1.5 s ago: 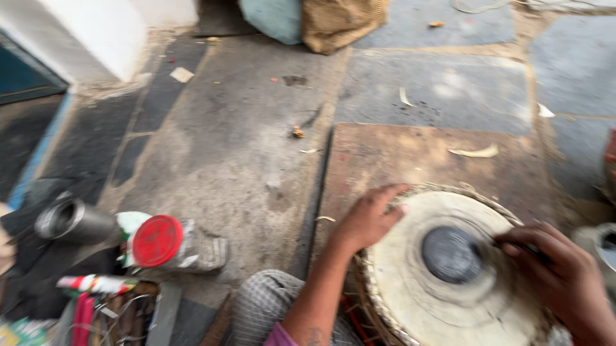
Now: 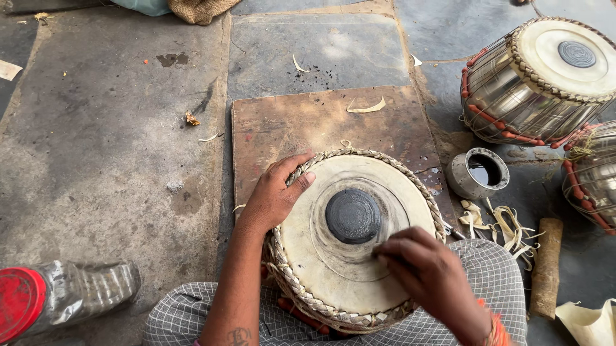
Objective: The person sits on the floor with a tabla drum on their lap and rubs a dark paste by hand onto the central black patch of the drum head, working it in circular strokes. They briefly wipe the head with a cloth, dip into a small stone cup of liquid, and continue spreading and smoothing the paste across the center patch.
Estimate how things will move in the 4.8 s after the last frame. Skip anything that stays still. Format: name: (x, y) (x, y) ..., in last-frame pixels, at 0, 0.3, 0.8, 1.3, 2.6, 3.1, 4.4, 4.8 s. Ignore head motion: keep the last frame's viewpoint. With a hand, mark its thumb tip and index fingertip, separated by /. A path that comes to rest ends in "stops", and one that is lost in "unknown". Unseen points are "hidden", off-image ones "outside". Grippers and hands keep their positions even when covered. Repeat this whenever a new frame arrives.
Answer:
small dark scraping tool: (395, 258) (404, 201) (368, 198) (394, 229) (405, 229) (410, 218) (390, 203) (377, 209)
left hand: (314, 174)/(311, 154) (290, 174)/(282, 174) (316, 178)/(310, 155) (314, 174)/(310, 151) unknown
right hand: (381, 260)/(379, 250) (392, 205)/(390, 192) (357, 200)/(350, 191) (383, 232)/(379, 221) (393, 231)/(391, 221) (396, 223)/(392, 212) (377, 210)/(373, 199) (368, 217)/(359, 204)

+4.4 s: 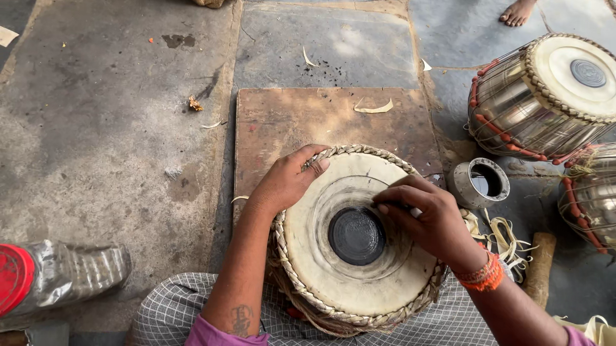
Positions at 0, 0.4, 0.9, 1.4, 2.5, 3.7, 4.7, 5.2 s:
tabla drum with cream head and braided rim: (358, 237) (360, 239) (358, 238) (356, 235) (347, 233) (344, 232) (349, 235) (352, 234)
small dark scraping tool: (395, 206) (381, 211) (404, 258) (405, 211) (416, 219) (419, 206) (393, 202) (388, 208)
left hand: (328, 160)/(325, 148) (327, 160)/(325, 150) (322, 158)/(319, 150) (332, 164)/(327, 142) (308, 168)/(296, 153) (288, 165)/(276, 149) (311, 160)/(303, 117) (313, 166)/(315, 147)
right hand: (381, 212)/(377, 200) (371, 218)/(363, 205) (388, 253)/(386, 240) (393, 217)/(389, 205) (397, 221)/(399, 211) (400, 207)/(403, 199) (379, 208)/(375, 196) (378, 214)/(368, 200)

